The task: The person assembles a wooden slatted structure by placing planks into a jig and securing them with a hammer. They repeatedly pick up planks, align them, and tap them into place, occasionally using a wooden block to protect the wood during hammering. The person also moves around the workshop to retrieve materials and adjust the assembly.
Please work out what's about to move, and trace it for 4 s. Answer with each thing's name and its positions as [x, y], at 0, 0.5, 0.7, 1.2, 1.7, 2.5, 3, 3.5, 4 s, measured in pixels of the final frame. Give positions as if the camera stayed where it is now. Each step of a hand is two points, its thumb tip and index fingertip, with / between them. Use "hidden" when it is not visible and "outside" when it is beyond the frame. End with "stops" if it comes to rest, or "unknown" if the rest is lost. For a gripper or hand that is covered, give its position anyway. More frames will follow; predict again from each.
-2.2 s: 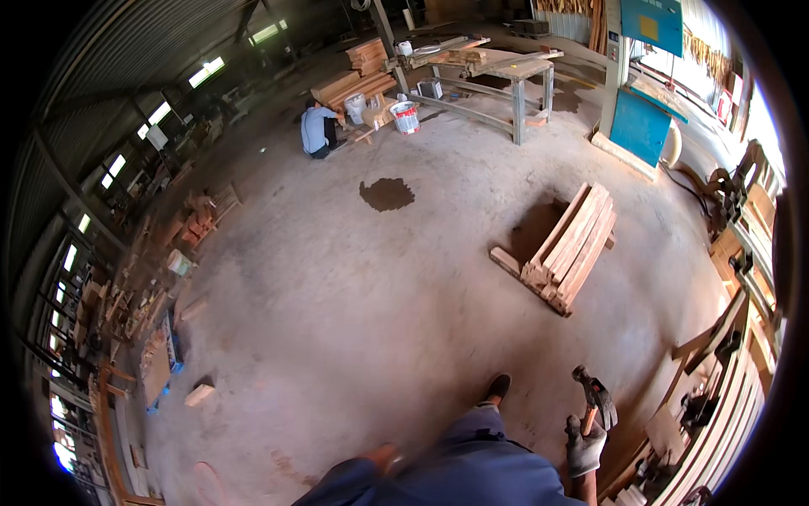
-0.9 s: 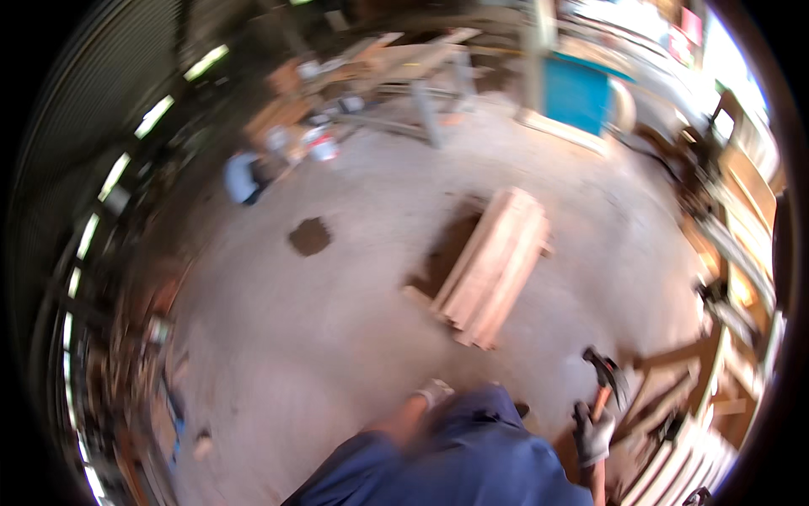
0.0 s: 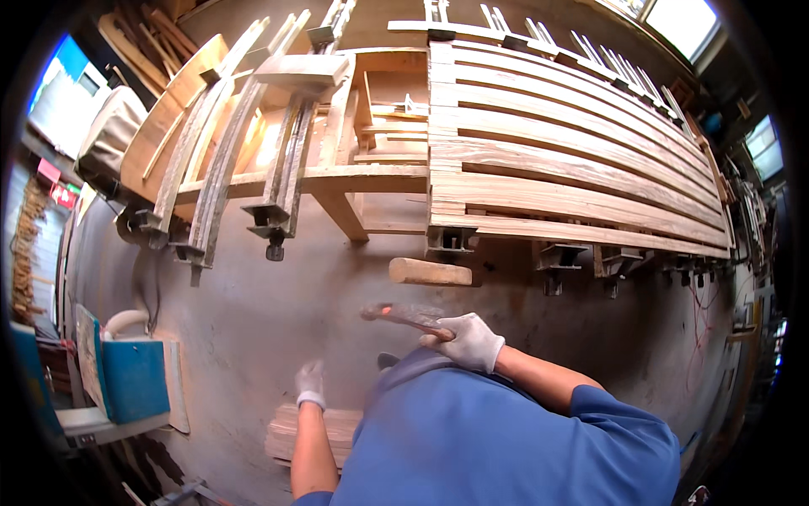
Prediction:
claw hammer with orange handle: [411, 321] [511, 292] [519, 278] [485, 233] [482, 229] [498, 242] [490, 228] [479, 231] [465, 187]
left hand: [317, 362]/[317, 362] [407, 224]/[406, 221] [432, 218]/[427, 210] [436, 234]/[429, 224] stops
right hand: [424, 339]/[438, 345] [496, 306]/[502, 319] [507, 296]/[510, 309] [497, 253]/[515, 258] [495, 245]/[513, 246] [503, 262]/[521, 270] [500, 247]/[518, 251] [492, 245]/[510, 250] [474, 203]/[494, 211]

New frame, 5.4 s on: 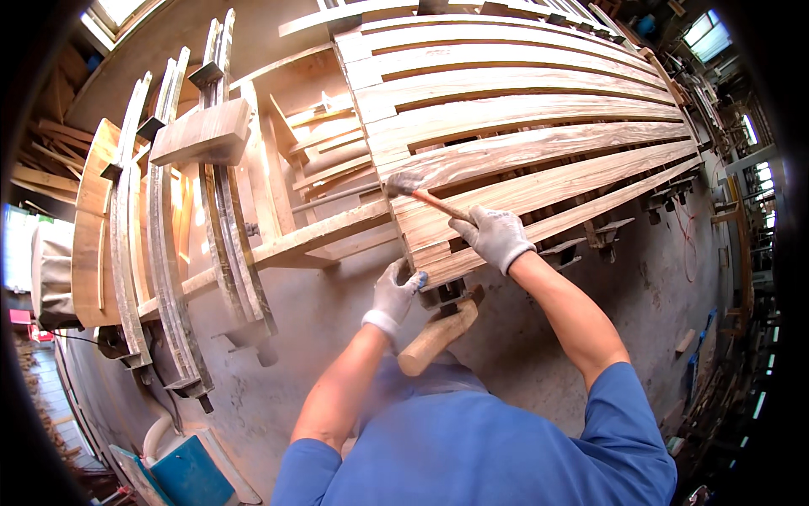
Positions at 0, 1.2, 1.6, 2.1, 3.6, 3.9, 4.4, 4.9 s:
claw hammer with orange handle: [437, 204] [465, 200] [456, 205] [500, 178] [505, 190] stops
wooden clamp-turning bar: [439, 335] [439, 335] [439, 335] [437, 334] [443, 336] [443, 328] [449, 322] [465, 323]
left hand: [423, 273]/[407, 259] [420, 275]/[402, 260] [417, 273]/[403, 261] [427, 369]/[410, 335] [521, 331]/[535, 324] [530, 315]/[533, 314] [529, 340]/[535, 297] [415, 339]/[406, 310]
right hand: [453, 224]/[473, 223] [477, 220]/[496, 226] [467, 220]/[487, 224] [510, 210]/[520, 200] [436, 306]/[426, 311] [457, 309]/[445, 313] [557, 299]/[540, 302] [516, 289]/[522, 288]

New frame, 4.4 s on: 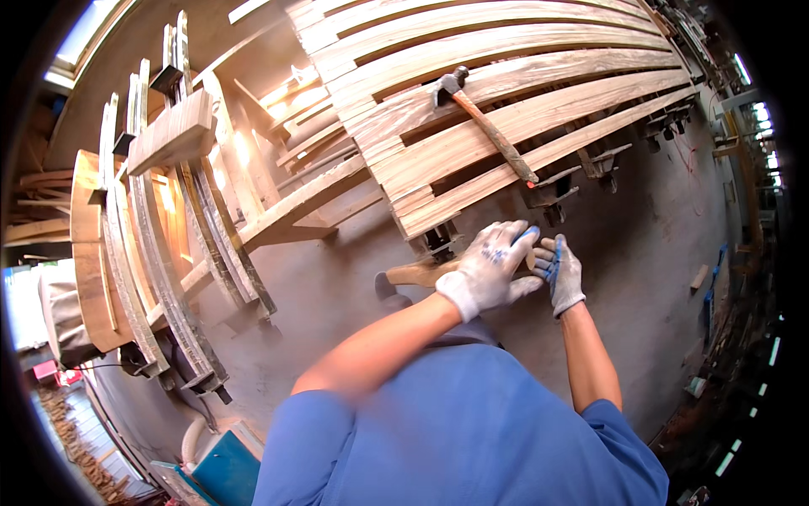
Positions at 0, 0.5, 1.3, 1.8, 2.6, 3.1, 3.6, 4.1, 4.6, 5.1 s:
wooden clamp-turning bar: [449, 272] [471, 271] [474, 281] [461, 283] [447, 278] [446, 278] [445, 285] [444, 292] [438, 272] [446, 302]
left hand: [533, 283]/[533, 235] [417, 293]/[404, 265] [412, 292]/[412, 280] [395, 295]/[397, 289] [392, 308]/[385, 295] [393, 310]/[386, 293] [392, 313]/[388, 296] [390, 318]/[385, 303] [400, 312]/[387, 286] [396, 320]/[399, 304]
right hand: [560, 237]/[543, 242] [513, 229]/[520, 228] [518, 230]/[519, 234] [515, 227]/[515, 232] [500, 223]/[506, 233] [496, 213]/[505, 230] [497, 214]/[504, 231] [496, 220]/[500, 234] [482, 217]/[486, 227] [494, 215]/[500, 202]

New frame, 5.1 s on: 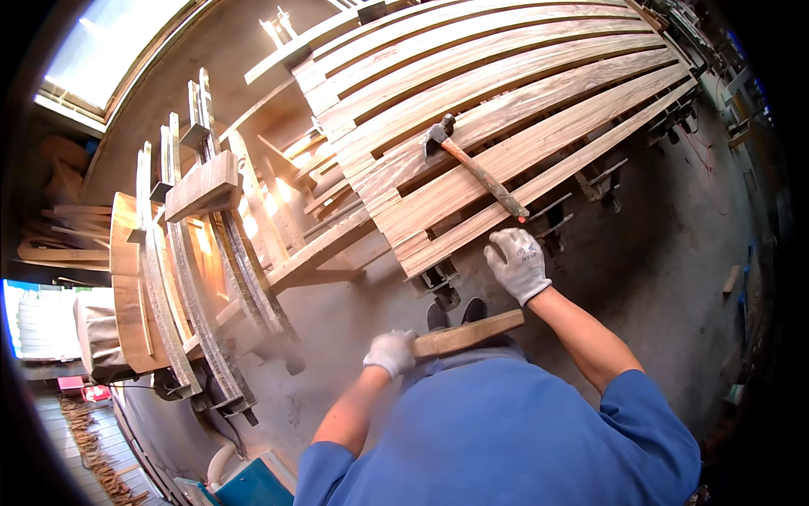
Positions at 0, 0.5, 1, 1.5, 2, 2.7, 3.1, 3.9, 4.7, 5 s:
claw hammer with orange handle: [475, 168] [473, 167] [596, 290] [626, 346] [666, 315] [702, 279] [727, 154] [680, 69] stops
wooden clamp-turning bar: [460, 335] [388, 355] [413, 346] [499, 279] [561, 250] [624, 214] [648, 215] hidden [704, 131] [703, 118]
left hand: [409, 353]/[413, 338] [377, 391]/[366, 380] [409, 376]/[400, 376] [482, 308]/[476, 304] [554, 261]/[542, 261] [634, 229]/[620, 229] [656, 225]/[645, 228] [672, 183]/[663, 190] [705, 139]/[698, 133] [702, 129]/[695, 122]
right hand: [492, 250]/[496, 237] [497, 208]/[503, 196] [580, 292]/[584, 299] [613, 360]/[612, 363] [623, 360]/[619, 369] [692, 285]/[693, 289] [723, 165]/[724, 167] [687, 87]/[686, 91] [702, 117]/[702, 125] [703, 105]/[705, 111]

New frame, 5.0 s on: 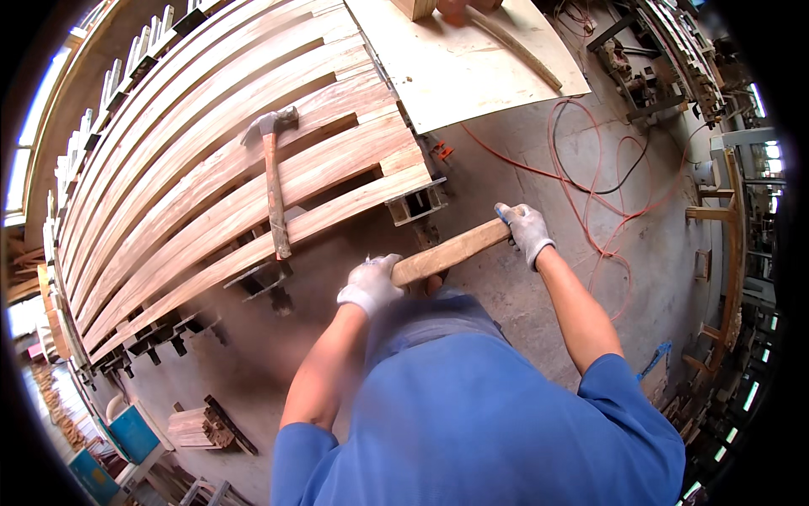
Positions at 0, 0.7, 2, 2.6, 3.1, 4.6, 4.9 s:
wooden clamp-turning bar: [450, 252] [439, 236] [410, 246] [450, 230] [403, 251] [461, 240] [435, 235]
left hand: [399, 289]/[399, 263] [386, 267]/[384, 249] [457, 240]/[440, 207] [496, 255]/[481, 225] [383, 263]/[349, 247] [460, 260]/[451, 218] [490, 233]/[481, 204]
right hand: [497, 207]/[505, 220] [487, 193]/[492, 205] [466, 200]/[473, 192] [500, 179]/[483, 189] [459, 210]/[463, 207] [482, 190]/[468, 196] [491, 206]/[489, 188]

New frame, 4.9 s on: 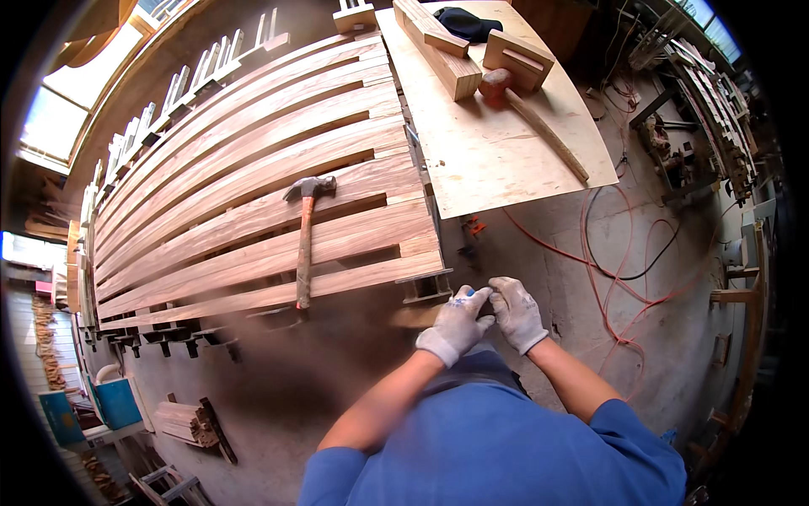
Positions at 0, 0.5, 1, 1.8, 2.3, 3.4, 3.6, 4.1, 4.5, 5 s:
wooden clamp-turning bar: [440, 315] [418, 319] [442, 312] [434, 316] [440, 313] [428, 318] [427, 320] [434, 315] [451, 314] [445, 308]
left hand: [490, 321]/[487, 293] [390, 336]/[372, 312] [500, 317]/[507, 278] [434, 328]/[417, 293] [507, 303]/[508, 264] [387, 335]/[394, 319] [394, 334]/[403, 320] [501, 310]/[500, 301] [535, 294]/[530, 293] [357, 235]/[332, 219]
right hand: [495, 296]/[498, 279] [475, 293]/[479, 287] [515, 288]/[506, 284] [472, 286]/[467, 294] [511, 271]/[513, 257] [470, 278]/[474, 285] [460, 288]/[464, 297] [458, 292]/[438, 300] [529, 300]/[512, 307] [546, 278]/[532, 288]

